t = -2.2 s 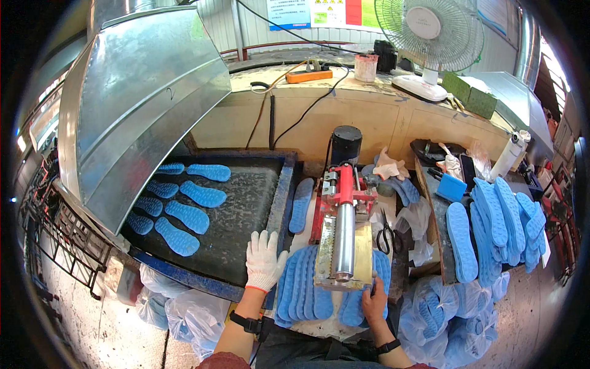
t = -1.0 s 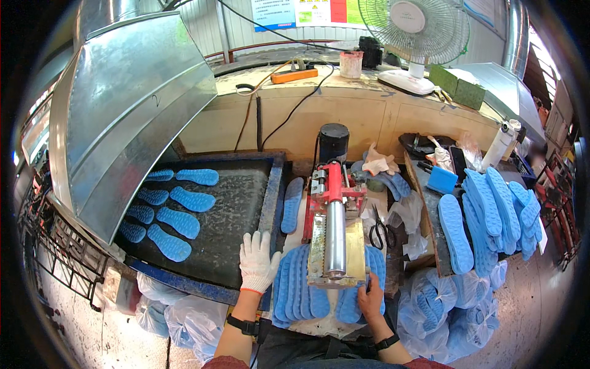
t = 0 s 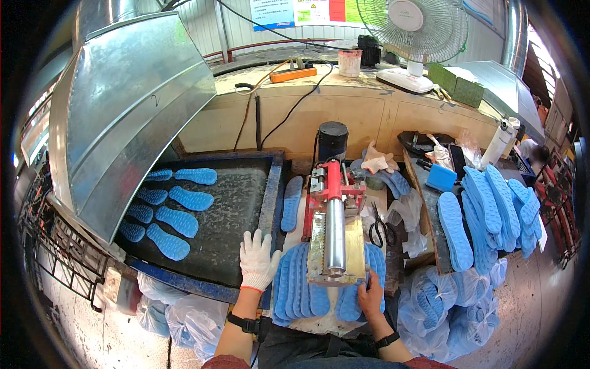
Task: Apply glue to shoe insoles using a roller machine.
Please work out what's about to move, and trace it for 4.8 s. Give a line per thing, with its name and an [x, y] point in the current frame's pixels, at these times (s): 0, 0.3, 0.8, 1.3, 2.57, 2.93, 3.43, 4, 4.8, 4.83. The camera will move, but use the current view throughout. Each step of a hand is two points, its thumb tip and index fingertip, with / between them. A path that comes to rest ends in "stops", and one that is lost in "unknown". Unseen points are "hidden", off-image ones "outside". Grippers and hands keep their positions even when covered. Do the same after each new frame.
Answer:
blue insole: [348, 299] [348, 299] [348, 299] [348, 299] [348, 299] [348, 299] [348, 299] [348, 299] [365, 268] [370, 263]
right hand: [361, 283]/[369, 270] [361, 283]/[369, 270] [363, 283]/[369, 269] [364, 283]/[371, 270] [361, 283]/[368, 271] [361, 284]/[369, 271] [363, 284]/[370, 271] [362, 283]/[369, 271] [373, 278]/[379, 264] [378, 273]/[384, 258]

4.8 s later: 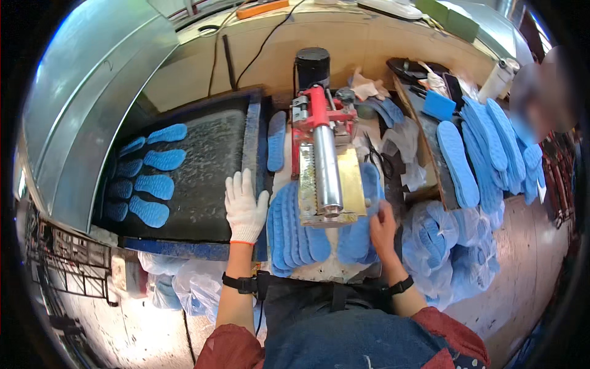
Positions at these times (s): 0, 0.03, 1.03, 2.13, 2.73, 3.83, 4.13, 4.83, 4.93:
blue insole: [365, 205] [370, 199] [344, 173] [204, 205] [190, 209] stops
blue insole: [316, 238] [316, 238] [316, 238] [315, 224] [377, 163] [268, 244] [216, 174] [195, 177] [195, 177]
left hand: [265, 195]/[246, 171] [264, 195]/[244, 171] [312, 164]/[300, 132] [174, 205]/[190, 196] [209, 201]/[212, 178] [243, 220]/[259, 209] [188, 168]/[205, 161] [178, 180]/[182, 172] [192, 187]/[198, 175]
right hand: [374, 216]/[379, 200] [379, 211]/[384, 194] [382, 189]/[383, 173] [311, 226]/[325, 202] [390, 184]/[388, 163] [346, 236]/[357, 214] [357, 230]/[364, 207] [352, 226]/[361, 207] [355, 222]/[363, 206]

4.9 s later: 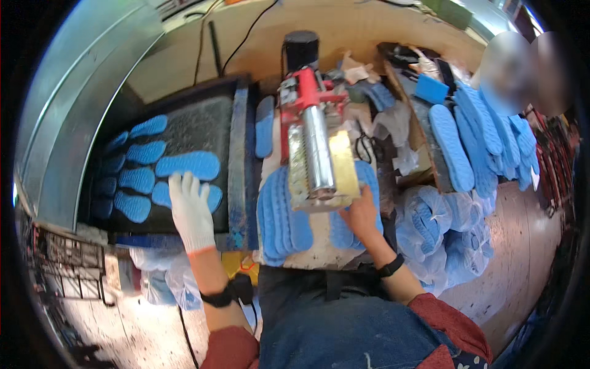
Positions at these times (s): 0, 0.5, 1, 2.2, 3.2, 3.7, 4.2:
blue insole: [343, 226] [372, 176] [330, 165] [213, 132] [191, 144] stops
blue insole: [299, 223] [299, 223] [299, 223] [338, 233] [308, 163] [252, 217] [189, 121]
left hand: [174, 184]/[180, 171] [181, 212]/[182, 190] [271, 149]/[264, 123] [163, 136]/[172, 135] [260, 149]/[266, 135] [224, 184]/[250, 178] [175, 104]/[181, 112]
right hand: [342, 211]/[350, 195] [382, 189]/[381, 172] [379, 174]/[375, 163] [331, 229]/[330, 216] [364, 178]/[365, 159] [342, 220]/[342, 208] [345, 226]/[348, 211]

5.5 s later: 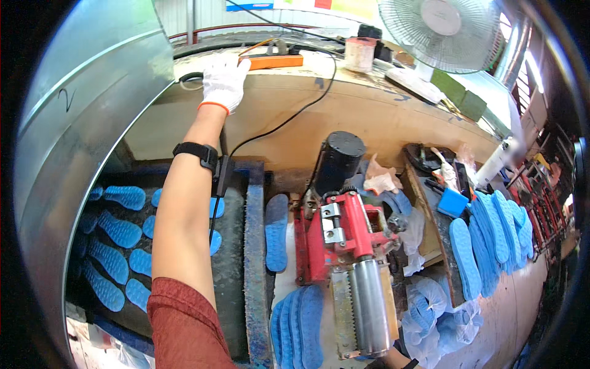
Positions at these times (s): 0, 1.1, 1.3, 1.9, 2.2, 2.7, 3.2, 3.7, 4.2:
left hand: [241, 75]/[246, 64] [227, 56]/[223, 59] [236, 57]/[230, 57] [273, 43]/[266, 41] [289, 51]/[278, 50] [307, 40]/[294, 17] [289, 47]/[266, 3] [287, 335]/[276, 319] [255, 310]/[244, 298]
right hand: [347, 324]/[350, 308] [351, 331]/[354, 316] [366, 349]/[369, 335] [360, 351]/[365, 339] [358, 361]/[357, 351] [355, 335]/[357, 318] [353, 332]/[356, 316] [353, 318]/[355, 307] [357, 320]/[359, 309]

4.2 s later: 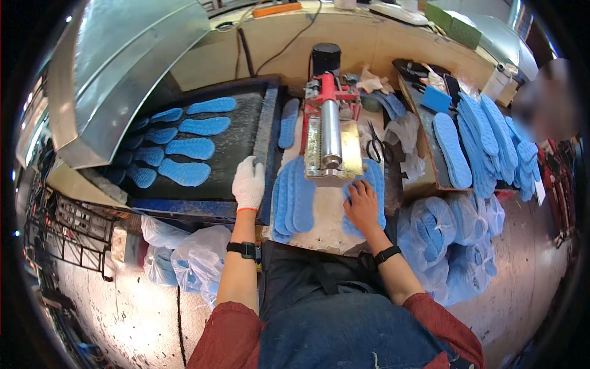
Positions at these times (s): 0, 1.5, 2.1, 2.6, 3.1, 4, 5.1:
blue insole: [354, 205] [364, 197] [383, 232] [360, 220] [357, 222] [357, 222] [360, 138]
left hand: [258, 165]/[252, 157] [256, 167]/[252, 157] [253, 172]/[250, 162] [257, 173]/[255, 163] [250, 172]/[233, 151] [251, 180]/[249, 154] [259, 137]/[270, 119]
right hand: [349, 199]/[351, 187] [364, 187]/[352, 166] [388, 216]/[381, 203] [363, 198]/[370, 188] [362, 195]/[372, 188] [363, 196]/[372, 191] [383, 155]/[374, 136]

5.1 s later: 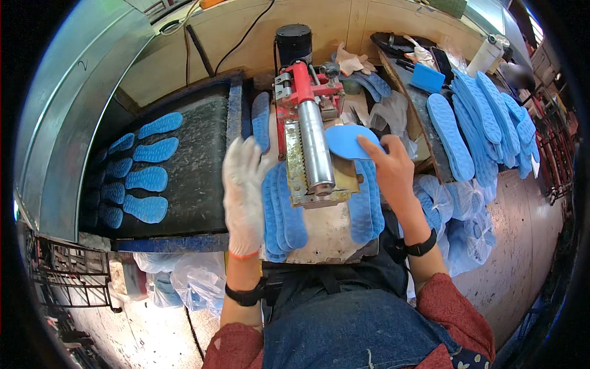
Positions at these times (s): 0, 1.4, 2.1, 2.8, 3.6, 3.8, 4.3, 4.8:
blue insole: [352, 142] [205, 191] [183, 199] stops
blue insole: [292, 214] [324, 213] [323, 143] [273, 224] [194, 163] [189, 165] stops
blue insole: [360, 210] [360, 210] [360, 210] [360, 210] [362, 214] [367, 155] [285, 162] [241, 226]
left hand: [230, 173]/[240, 138] [184, 193]/[182, 188] [273, 108]/[274, 88] [231, 199]/[260, 188] [172, 173]/[176, 160] [191, 177]/[198, 160] [292, 134]/[280, 113] [244, 185]/[267, 176]
right hand: [380, 157]/[368, 137] [327, 192]/[330, 180] [362, 159]/[353, 143] [359, 199]/[360, 183] [367, 190]/[371, 178] [386, 166]/[386, 151] [391, 166]/[395, 152] [304, 208]/[306, 187]

